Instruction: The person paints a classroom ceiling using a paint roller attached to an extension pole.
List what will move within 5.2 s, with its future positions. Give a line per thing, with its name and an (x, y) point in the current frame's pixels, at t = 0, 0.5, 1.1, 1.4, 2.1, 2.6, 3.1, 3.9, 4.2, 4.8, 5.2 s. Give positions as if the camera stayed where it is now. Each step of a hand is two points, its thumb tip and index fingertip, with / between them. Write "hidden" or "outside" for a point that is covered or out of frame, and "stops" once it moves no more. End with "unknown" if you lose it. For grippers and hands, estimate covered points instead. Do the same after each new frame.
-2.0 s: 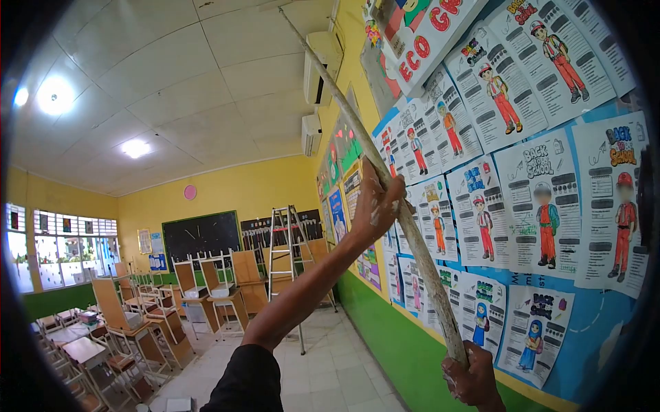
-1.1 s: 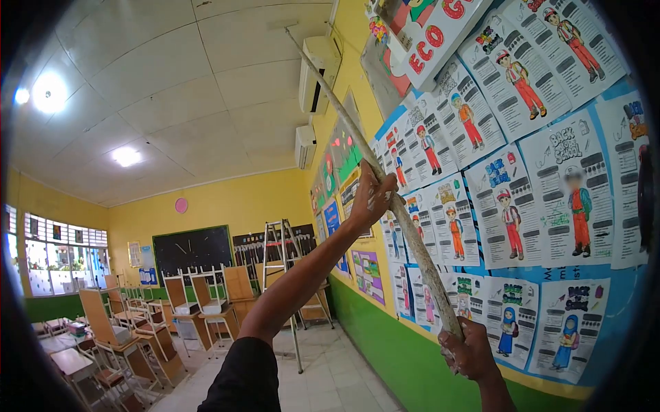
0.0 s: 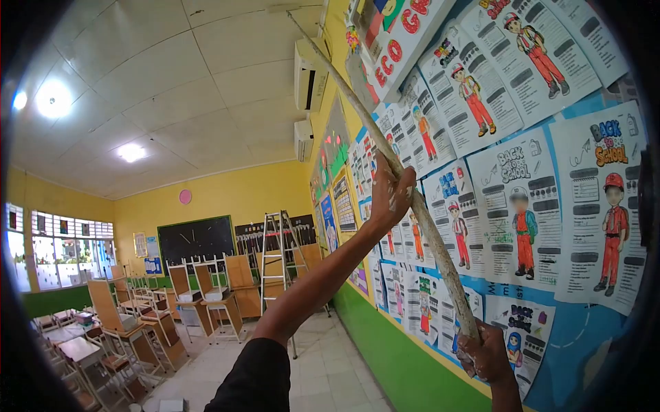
paint roller on long wooden pole: (382, 144) (375, 141) (381, 148) (406, 141) (426, 136) (400, 139) (407, 140) (385, 162) (354, 229) (250, 302) (194, 334)
left hand: (410, 170)/(400, 155) (396, 160)/(389, 153) (399, 166)/(389, 166) (428, 165)/(413, 154) (448, 163)/(438, 153) (418, 154)/(410, 148) (425, 159)/(416, 151) (401, 174)/(391, 170) (349, 179)/(348, 187) (263, 315)/(263, 323) outside
right hand: (460, 340)/(458, 340) (448, 308)/(447, 312) (443, 299)/(440, 304) (475, 316)/(471, 321) (492, 326)/(491, 327) (462, 292)/(461, 295) (470, 306)/(469, 310) (442, 331)/(445, 335) outside/(417, 409) outside (191, 359)/(197, 368)

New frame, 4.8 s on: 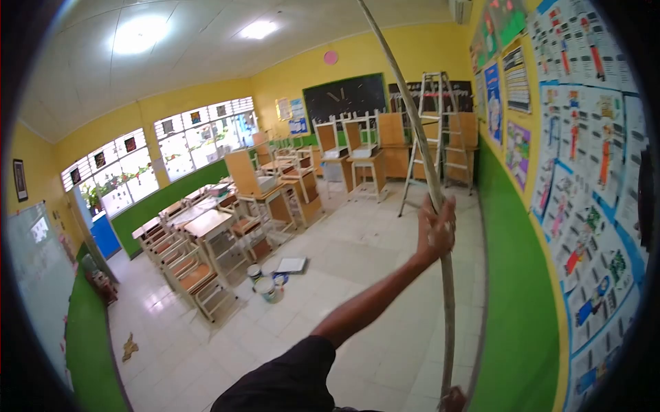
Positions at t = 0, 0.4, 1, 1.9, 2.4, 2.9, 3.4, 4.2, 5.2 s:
paint roller on long wooden pole: (430, 175) (345, 206) (328, 238) (294, 258) (274, 258) (268, 250) (267, 246) (247, 256) (241, 251)
left hand: (451, 201)/(446, 209) (380, 319)/(378, 319) (295, 353)/(293, 354) (263, 292)/(264, 296) (240, 320)/(242, 324) (217, 314)/(218, 317) (214, 298)/(217, 301) (182, 277)/(184, 279) (197, 277)/(197, 279)
right hand: (449, 389)/(447, 391) (336, 241)/(340, 251) (337, 277)/(340, 283) (297, 278)/(302, 281) (276, 271)/(277, 275) (271, 257)/(271, 260) (268, 249)/(266, 250) (244, 259)/(246, 263) (237, 257)/(237, 260)

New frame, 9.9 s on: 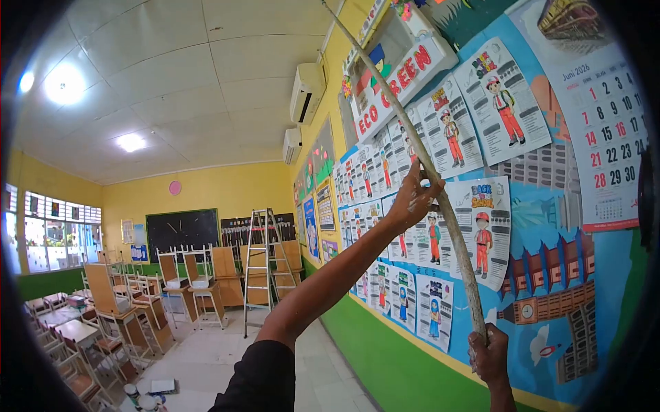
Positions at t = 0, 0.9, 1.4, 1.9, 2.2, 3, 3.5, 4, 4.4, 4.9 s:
paint roller on long wooden pole: (421, 151) (417, 155) (464, 155) (468, 160) (451, 159) (455, 149) (487, 152) (496, 152) (459, 148) (426, 143)
left hand: (443, 181)/(431, 158) (432, 178)/(428, 173) (484, 185)/(469, 166) (487, 190)/(468, 171) (463, 181)/(452, 170) (467, 176)/(460, 169) (509, 185)/(491, 169) (518, 185)/(495, 164) (473, 175)/(462, 165) (433, 168)/(426, 157)
right hand: (471, 336)/(471, 342) (464, 309)/(464, 317) (507, 323)/(503, 334) (511, 313)/(508, 322) (495, 298)/(494, 308) (506, 287)/(503, 299) (533, 312)/(529, 319) (539, 313)/(534, 320) (510, 292)/(508, 301) (477, 270)/(480, 281)

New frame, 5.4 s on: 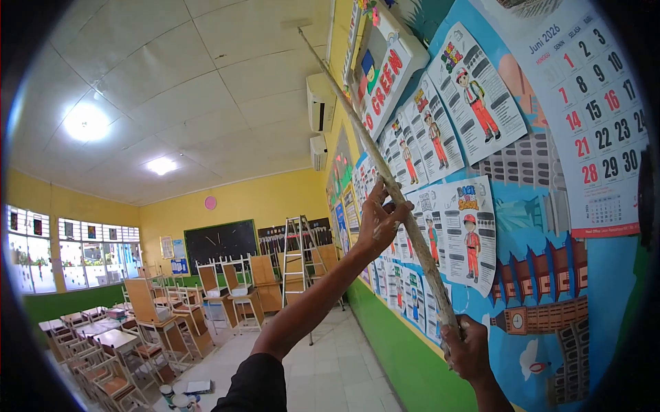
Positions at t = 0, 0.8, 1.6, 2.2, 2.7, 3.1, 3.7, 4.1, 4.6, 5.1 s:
paint roller on long wooden pole: (384, 171) (345, 169) (345, 181) (300, 193) (302, 202) (282, 191) (310, 201) (309, 192) (329, 191) (350, 193)
left hand: (408, 203)/(390, 178) (363, 193)/(353, 176) (369, 216)/(352, 187) (319, 221)/(314, 199) (321, 239)/(315, 212) (303, 215)/(305, 199) (329, 234)/(320, 208) (327, 221)/(326, 202) (349, 218)/(346, 199) (371, 222)/(358, 199)
right hand: (443, 329)/(443, 334) (393, 303)/(398, 311) (402, 349)/(403, 354) (342, 335)/(345, 341) (344, 362)/(346, 362) (315, 334)/(319, 338) (343, 347)/(347, 352) (345, 328)/(350, 331) (372, 322)/(381, 321) (404, 328)/(407, 331)

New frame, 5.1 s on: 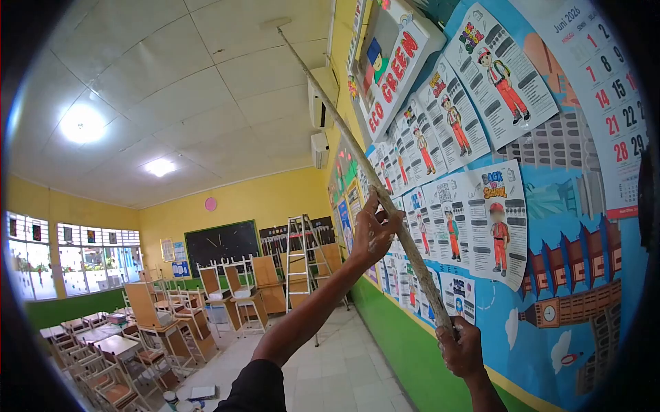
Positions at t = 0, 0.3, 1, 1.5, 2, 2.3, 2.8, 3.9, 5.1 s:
paint roller on long wooden pole: (373, 179) (357, 172) (359, 182) (274, 209) (218, 227) (200, 235) (182, 242) (175, 247) (205, 241)
left hand: (399, 212)/(381, 187) (376, 198)/(370, 181) (384, 218)/(366, 191) (298, 238)/(292, 213) (218, 270)/(222, 241) (190, 278)/(195, 250) (183, 267)/(189, 246) (172, 266)/(178, 251) (204, 257)/(212, 243)
right hand: (439, 331)/(441, 334) (414, 304)/(417, 313) (416, 338)/(415, 341) (310, 342)/(316, 346) (234, 362)/(243, 361) (209, 364)/(226, 361) (188, 328)/(197, 328) (183, 314)/(185, 313) (208, 299)/(211, 296)

